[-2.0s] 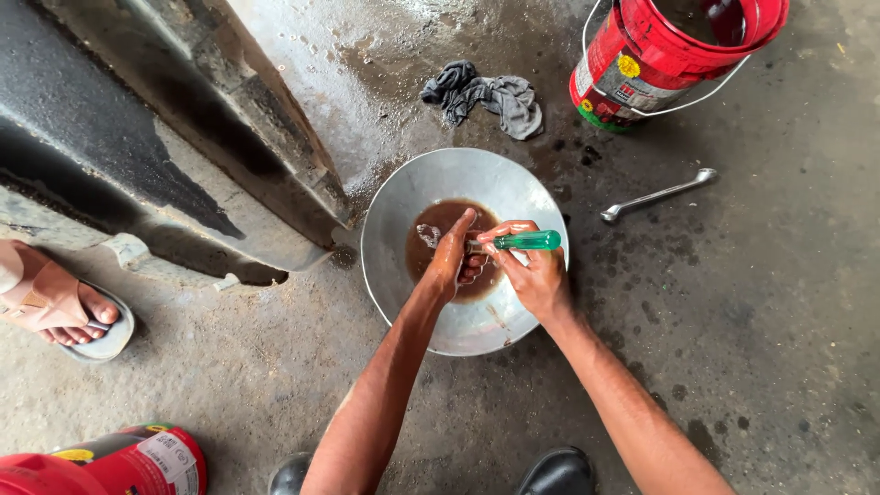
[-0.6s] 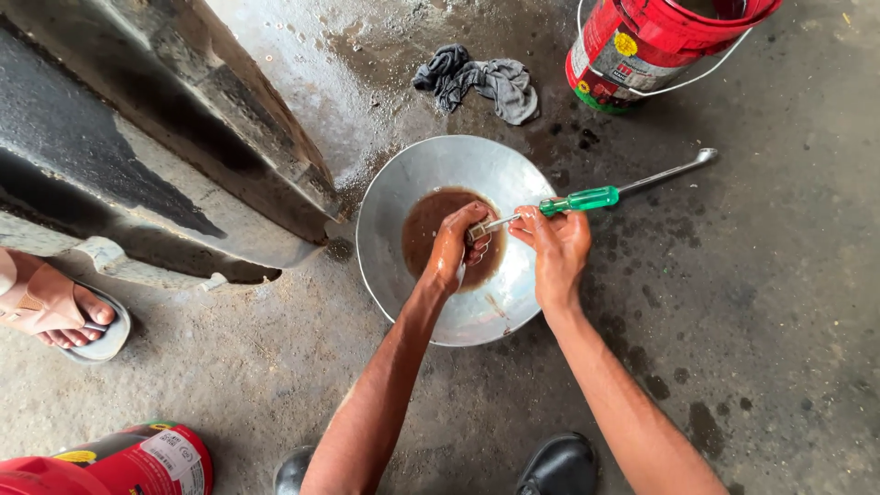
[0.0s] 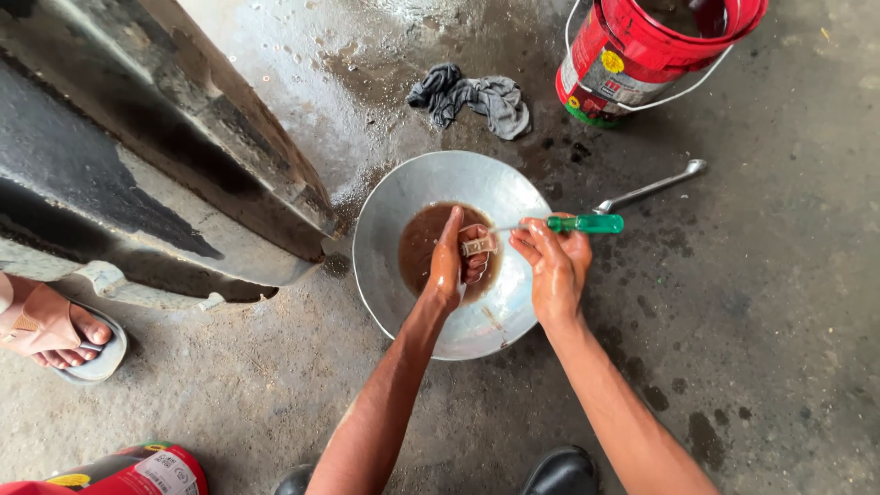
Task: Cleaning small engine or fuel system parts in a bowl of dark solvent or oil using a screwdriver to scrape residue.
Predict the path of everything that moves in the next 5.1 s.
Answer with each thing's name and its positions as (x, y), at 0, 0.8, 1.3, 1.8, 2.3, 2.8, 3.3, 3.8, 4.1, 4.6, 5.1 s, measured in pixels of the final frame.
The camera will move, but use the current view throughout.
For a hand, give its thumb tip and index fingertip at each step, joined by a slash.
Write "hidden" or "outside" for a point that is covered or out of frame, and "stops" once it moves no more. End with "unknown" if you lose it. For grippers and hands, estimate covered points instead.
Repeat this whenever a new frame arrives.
green-handled screwdriver: (560, 224) (559, 226) (546, 245) (540, 257) (540, 250) (533, 259) (553, 242) (572, 235) (554, 245) (585, 231) (537, 262)
small cylindrical mesh filter: (477, 246) (495, 256) (474, 241) (476, 243) (468, 239) (472, 242) (482, 239) (487, 234) (485, 235) stops
left hand: (460, 209)/(486, 242) (473, 216)/(499, 255) (454, 204)/(483, 235) (460, 209)/(483, 238) (458, 209)/(476, 236) (460, 212)/(475, 236) (475, 214)/(493, 234) (461, 206)/(493, 230) (461, 205)/(493, 229) (469, 214)/(489, 228) (475, 220)/(490, 228)
right hand: (539, 225)/(547, 215) (537, 228)/(547, 218) (519, 247)/(534, 232) (515, 255)/(524, 241) (516, 249)/(525, 237) (507, 254)/(515, 242) (523, 239)/(542, 231) (551, 227)/(551, 225) (527, 238)/(546, 231) (561, 226)/(572, 221) (513, 249)/(527, 239)

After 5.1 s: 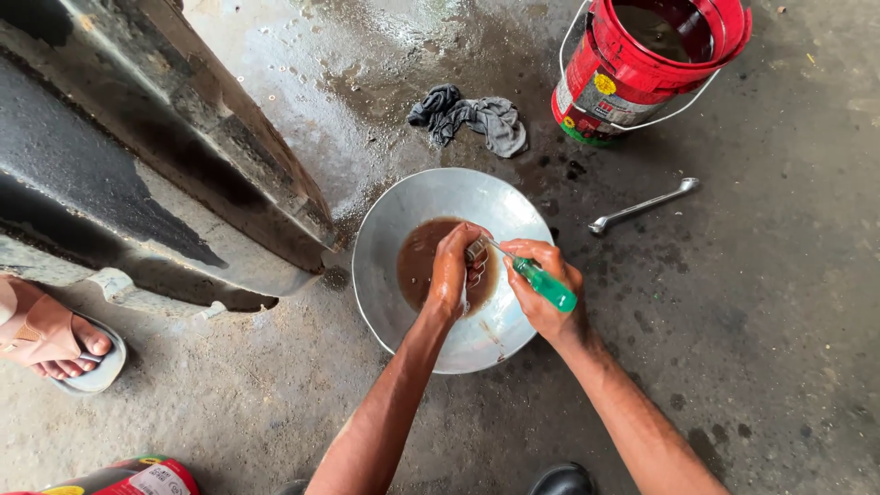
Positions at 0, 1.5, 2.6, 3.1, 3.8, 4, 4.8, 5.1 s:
green-handled screwdriver: (531, 272) (564, 240) (528, 275) (515, 296) (567, 245) (569, 244) (589, 245) (575, 250)
small cylindrical mesh filter: (476, 249) (474, 241) (477, 244) (483, 254) (485, 236) (488, 235) stops
left hand: (471, 232)/(485, 240) (460, 217)/(483, 239) (467, 219)/(488, 240) (467, 225)/(487, 248) (471, 222)/(487, 223) (475, 220)/(490, 219) (481, 231)/(493, 224) (478, 228)/(487, 218)
right hand: (508, 260)/(521, 249) (542, 237)/(553, 230) (506, 265)/(521, 255) (502, 288)/(501, 271) (537, 243)/(546, 233) (541, 241)/(549, 233) (564, 236)/(572, 232) (547, 243)/(554, 239)

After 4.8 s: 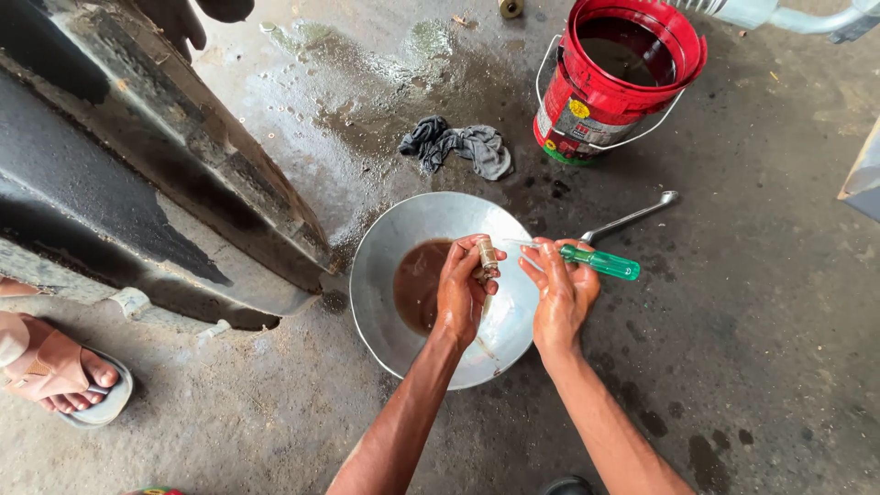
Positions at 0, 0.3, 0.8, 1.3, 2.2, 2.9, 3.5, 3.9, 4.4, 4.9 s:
green-handled screwdriver: (575, 254) (562, 260) (556, 262) (564, 260) (542, 270) (542, 276) (544, 274) (526, 285) (562, 267) (560, 266)
small cylindrical mesh filter: (487, 254) (486, 250) (484, 253) (483, 266) (475, 264) (481, 265) (473, 270) (479, 269) (491, 259) (501, 254)
left hand: (474, 247)/(485, 240) (472, 244)/(479, 234) (475, 249)/(482, 238) (476, 254)/(491, 254) (469, 249)/(483, 255) (475, 253)/(482, 268) (470, 259)/(480, 270) (471, 258)/(482, 268) (473, 253)/(485, 255) (490, 252)/(499, 254)
right hand: (551, 247)/(558, 244) (535, 254)/(542, 251) (530, 258)/(538, 251) (535, 257)/(545, 251) (515, 268)/(526, 260) (514, 272)/(526, 265) (516, 267)/(526, 262) (504, 274)/(514, 268) (534, 263)/(546, 254) (532, 264)/(543, 255)

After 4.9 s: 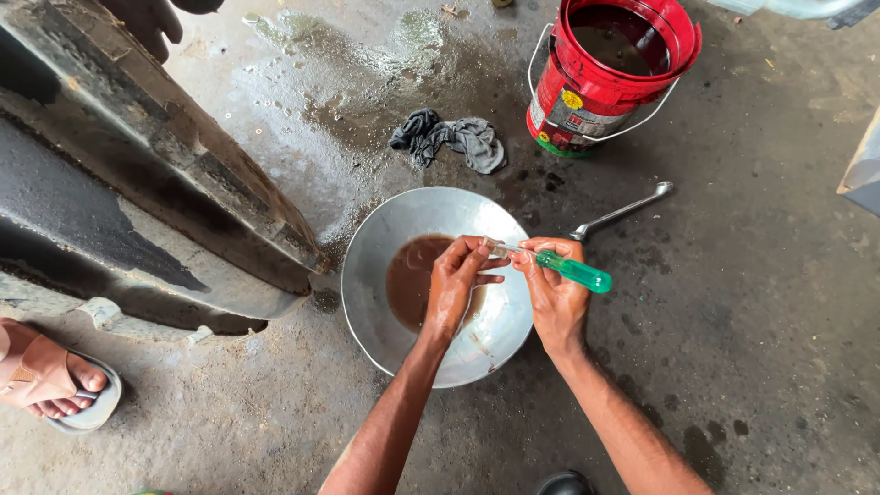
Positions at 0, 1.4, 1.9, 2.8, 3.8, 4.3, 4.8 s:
green-handled screwdriver: (553, 261) (547, 254) (550, 235) (550, 237) (539, 244) (453, 312) (424, 333)
small cylindrical mesh filter: (494, 249) (492, 240) (485, 235) (482, 230) (459, 234) (424, 266) (430, 290)
left hand: (483, 247)/(492, 249) (486, 252)/(489, 242) (483, 254)/(482, 241) (474, 242)/(477, 228) (451, 239)/(459, 233) (410, 263)/(422, 264) (416, 276)/(427, 288)
right hand: (524, 259)/(536, 250) (517, 248)/(528, 244) (519, 238)/(528, 238) (522, 233)/(527, 229) (505, 249)/(508, 248) (447, 323)/(455, 330) (450, 312)/(456, 315)

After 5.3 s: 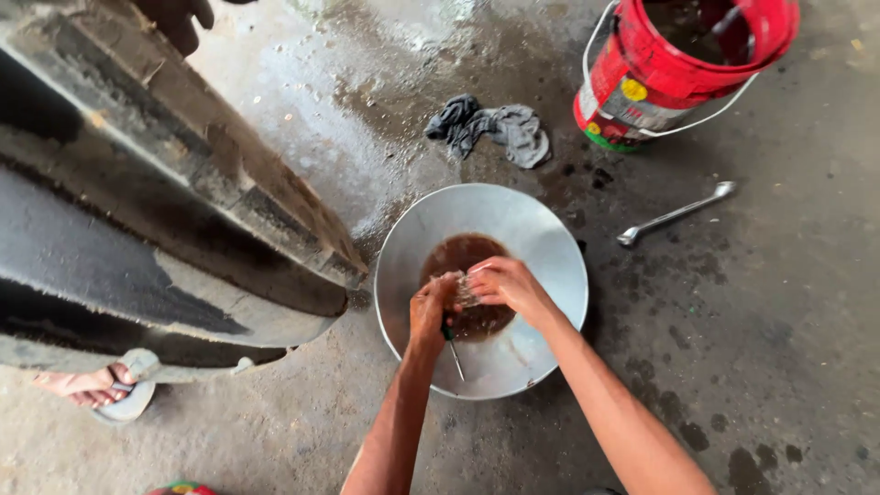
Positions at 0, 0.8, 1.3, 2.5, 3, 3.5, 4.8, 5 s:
green-handled screwdriver: (447, 333) (454, 329) (452, 328) (462, 311) (461, 318) (472, 307) (485, 267) (489, 268)
small cylindrical mesh filter: (458, 282) (453, 278) (454, 281) hidden hidden (525, 250) (515, 255) (513, 260)
left hand: (451, 277)/(456, 284) (444, 280)/(448, 285) (448, 282)/(452, 280) (466, 254)/(476, 256) (484, 265)/(485, 248) (504, 257)/(506, 246) stops
right hand: (483, 271)/(475, 273) (483, 273)/(478, 271) (479, 267)/(468, 268) (512, 287)/(518, 282) (520, 282)/(516, 274) (541, 256)/(531, 241) (529, 252)/(524, 255) (528, 255)/(524, 258)

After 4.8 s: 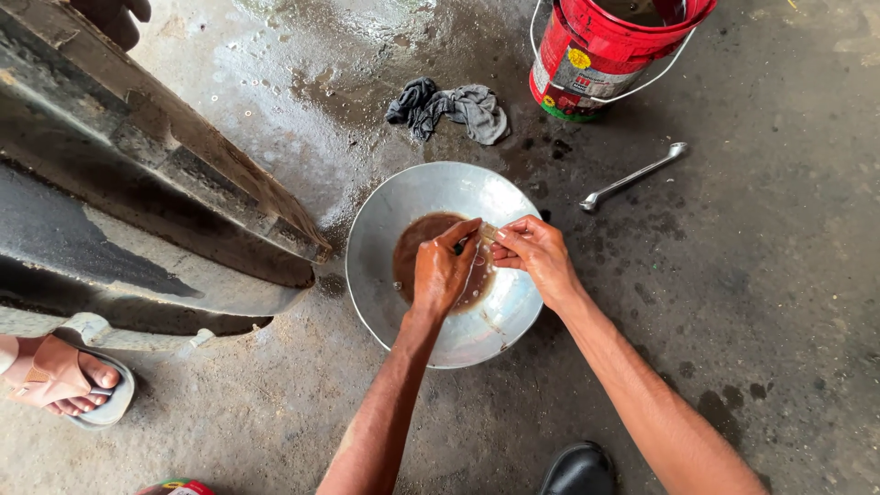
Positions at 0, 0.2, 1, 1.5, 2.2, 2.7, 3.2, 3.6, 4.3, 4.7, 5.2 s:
green-handled screwdriver: (461, 250) (465, 251) (467, 287) (526, 226) (509, 243) (516, 227) (515, 238) (517, 228) (420, 273) (416, 280) (414, 281)
small cylindrical mesh filter: (488, 237) (488, 242) (423, 218) (454, 251) (449, 249) (450, 253) (448, 256) (451, 249) (439, 265) (441, 273) (434, 276)
left hand: (476, 237)/(479, 221) (481, 239)/(479, 228) (414, 217)/(415, 209) (448, 228)/(466, 231) (418, 220)/(449, 239) (425, 222)/(450, 240) (428, 226)/(447, 244) (428, 222)/(448, 239) (423, 250)/(440, 249) (435, 271)/(434, 258) (430, 273)/(432, 260)
right hand: (502, 233)/(498, 237) (502, 236)/(499, 239) (475, 306)/(472, 312) (497, 240)/(492, 232) (478, 249)/(480, 239) (498, 239)/(491, 235) (487, 248)/(484, 241) (500, 241)/(494, 237) (432, 299)/(432, 299) (462, 268)/(455, 270) (462, 266)/(450, 264)

